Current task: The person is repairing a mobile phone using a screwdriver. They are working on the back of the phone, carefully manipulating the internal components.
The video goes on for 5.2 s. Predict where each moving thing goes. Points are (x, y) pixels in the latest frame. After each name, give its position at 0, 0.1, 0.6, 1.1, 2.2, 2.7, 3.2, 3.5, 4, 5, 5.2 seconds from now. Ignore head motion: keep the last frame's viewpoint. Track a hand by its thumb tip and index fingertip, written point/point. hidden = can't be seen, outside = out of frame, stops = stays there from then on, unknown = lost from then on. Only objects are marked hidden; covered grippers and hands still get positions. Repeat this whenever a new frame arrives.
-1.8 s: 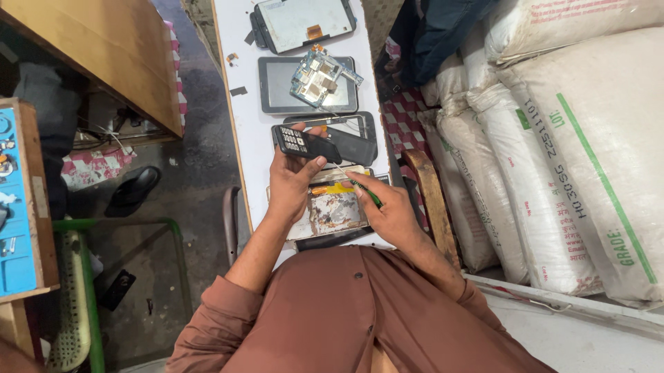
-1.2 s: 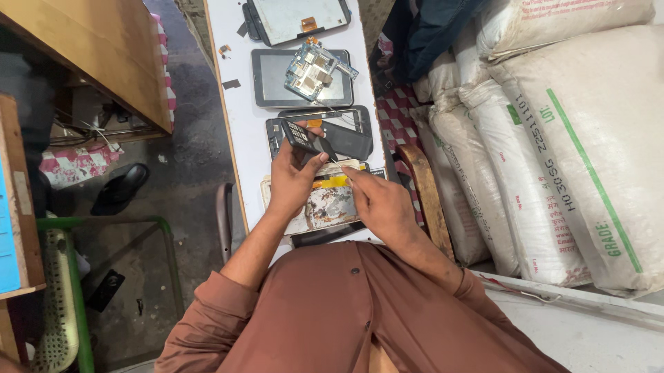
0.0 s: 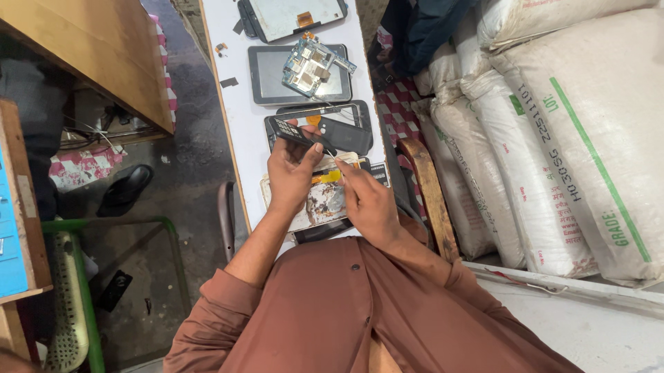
black keypad phone: (303, 136) (305, 137) (305, 138) (304, 139) (304, 144) (307, 143) (307, 142) (304, 141) (299, 141) (294, 148) (294, 148)
green-handled screwdriver: (338, 165) (341, 168) (364, 181) (345, 170) (356, 187) (355, 184) (342, 168) (340, 170) (335, 167) (334, 179) (333, 179)
left hand: (318, 147)/(298, 121) (318, 149)/(298, 123) (320, 151)/(301, 123) (320, 150)/(301, 123) (320, 157)/(301, 129) (325, 157)/(304, 127) (326, 153)/(305, 126) (323, 153)/(301, 127) (319, 152)/(297, 127) (316, 167)/(290, 126) (315, 168)/(290, 128)
right hand: (344, 180)/(337, 161) (348, 182)/(341, 162) (360, 181)/(350, 164) (353, 183)/(345, 164) (352, 190)/(344, 168) (352, 185)/(343, 166) (349, 184)/(341, 166) (344, 182)/(338, 163) (340, 183)/(334, 163) (338, 191)/(331, 173) (337, 192)/(331, 175)

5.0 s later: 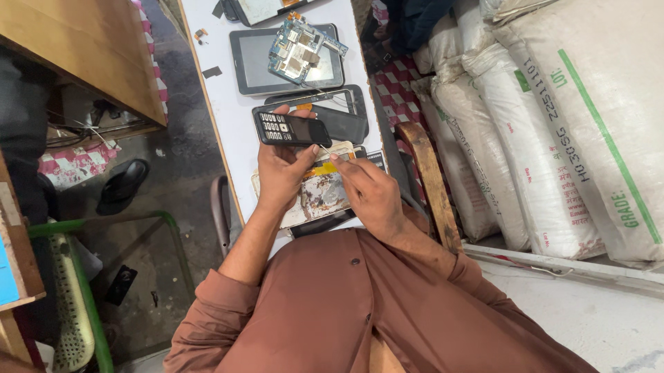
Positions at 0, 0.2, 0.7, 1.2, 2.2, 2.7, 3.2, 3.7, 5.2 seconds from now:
black keypad phone: (294, 131) (293, 131) (296, 130) (302, 127) (292, 122) (299, 122) (298, 119) (294, 116) (312, 116)
green-handled screwdriver: (336, 162) (335, 162) (351, 165) (339, 146) (337, 142) (335, 140) hidden hidden (348, 128)
left hand: (317, 150)/(288, 108) (316, 151)/(288, 109) (320, 147)/(294, 111) (326, 143)/(300, 111) (319, 133)/(291, 108) (325, 136)/(298, 106) (324, 133)/(299, 105) (319, 129)/(294, 102) (337, 130)/(311, 102)
right hand: (341, 174)/(333, 155) (340, 175)/(333, 158) (345, 168)/(338, 146) (358, 161)/(358, 156) (341, 170)/(331, 131) (353, 147)/(340, 131) (355, 157)/(334, 128) (341, 161)/(331, 123) (364, 133)/(353, 127)

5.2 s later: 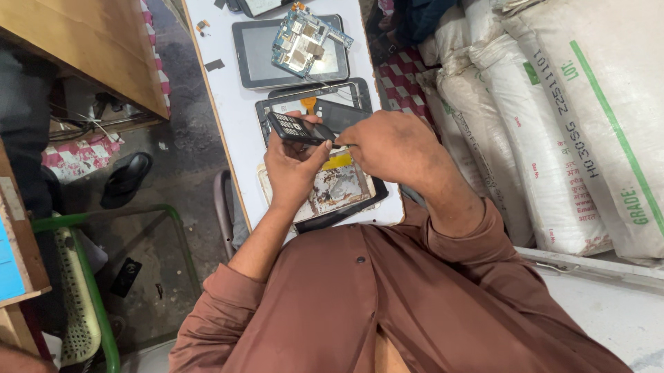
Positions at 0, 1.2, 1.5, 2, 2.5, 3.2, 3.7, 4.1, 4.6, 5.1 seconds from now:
black keypad phone: (302, 130) (306, 126) (307, 126) (310, 126) (313, 123) stops
green-handled screwdriver: (337, 144) (364, 159) (382, 160) (379, 159) (367, 152) stops
left hand: (327, 143)/(301, 115) (329, 138)/(301, 110) (331, 138)/(303, 110) (332, 139)/(305, 109) (335, 137)/(310, 106) (339, 138)/(313, 107) (344, 142)/(320, 108) (341, 140)/(317, 108) stops
right hand: (353, 149)/(343, 142) (367, 167)/(355, 147) (376, 163)/(364, 142) (370, 160)/(359, 141) (374, 159)/(361, 141) (370, 162)/(358, 140) (374, 156)/(359, 141) (365, 160)/(356, 139) (364, 159)/(361, 147) (365, 158)/(363, 145)

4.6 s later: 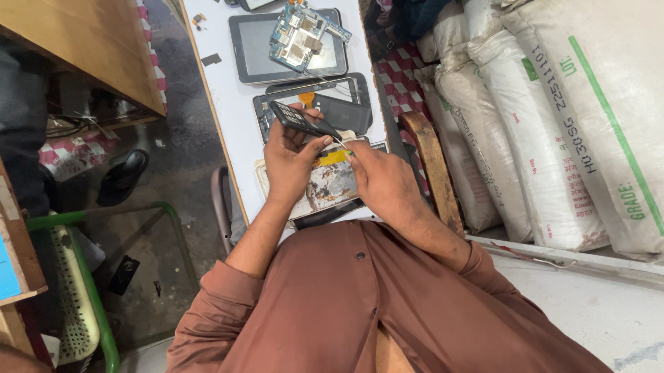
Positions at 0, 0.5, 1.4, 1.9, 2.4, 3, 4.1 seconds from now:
green-handled screwdriver: (349, 152) (349, 151) (351, 146) (352, 144) (349, 138) (355, 142) (350, 162)
right hand: (351, 158)/(348, 146) (351, 157)/(349, 144) (357, 159)/(355, 141) (359, 161)/(356, 141) (357, 153)/(353, 135) (358, 146)/(355, 136) (350, 146)/(334, 141)

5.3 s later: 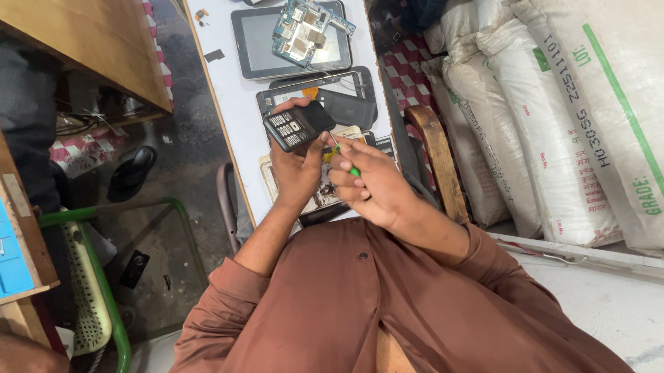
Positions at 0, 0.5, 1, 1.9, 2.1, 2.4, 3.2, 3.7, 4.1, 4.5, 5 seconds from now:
black keypad phone: (300, 124) (299, 126) (290, 128) (285, 126) (284, 126) (290, 127) (286, 128) (291, 130) (287, 130) (287, 137) (272, 140)
green-handled screwdriver: (345, 159) (338, 168) (341, 167) (355, 164) (354, 164) (341, 154) (336, 159) (335, 150) (331, 158) (336, 163) (334, 172)
left hand: (326, 134)/(296, 105) (327, 134)/(298, 107) (320, 135)/(291, 108) (311, 136)/(278, 107) (310, 137)/(280, 107) (315, 140)/(285, 109) (311, 140)/(281, 110) (315, 144)/(285, 112) (311, 145)/(282, 112) (312, 149)/(281, 117) (298, 152)/(267, 121)
right hand: (347, 146)/(331, 142) (338, 157)/(328, 145) (340, 155)/(328, 150) (346, 163)/(339, 143) (346, 162)/(338, 142) (352, 163)/(342, 145) (337, 165)/(332, 145) (348, 155)/(340, 147) (343, 165)/(332, 149) (337, 174)/(331, 148) (333, 173)/(322, 160)

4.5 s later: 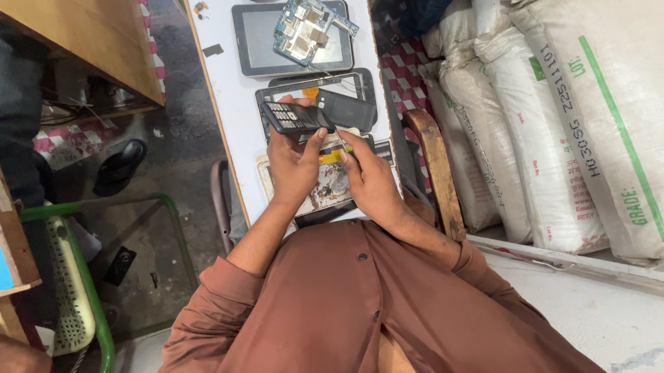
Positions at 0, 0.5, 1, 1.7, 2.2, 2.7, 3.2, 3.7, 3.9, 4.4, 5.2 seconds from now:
black keypad phone: (298, 118) (283, 120) (287, 119) (301, 120) (320, 124) (331, 100) (336, 94) (325, 112) (324, 115) stops
green-handled screwdriver: (345, 146) (344, 155) (359, 155) (350, 159) (345, 147) (371, 132) (361, 148) (361, 150) (366, 150) (361, 159) (367, 149)
left hand: (322, 131)/(293, 98) (309, 132)/(278, 100) (313, 131)/(282, 99) (326, 141)/(301, 103) (343, 140)/(325, 113) (351, 125)/(314, 84) (356, 122)/(319, 82) (347, 128)/(318, 94) (346, 133)/(319, 95) stops
right hand: (346, 158)/(341, 131) (343, 155)/(332, 143) (349, 159)/(338, 136) (338, 159)/(326, 136) (355, 160)/(348, 147) (360, 133)/(359, 118) (355, 141)/(346, 125) (354, 153)/(345, 131) (358, 157)/(351, 129) (358, 167)/(358, 144) (371, 158)/(362, 138)

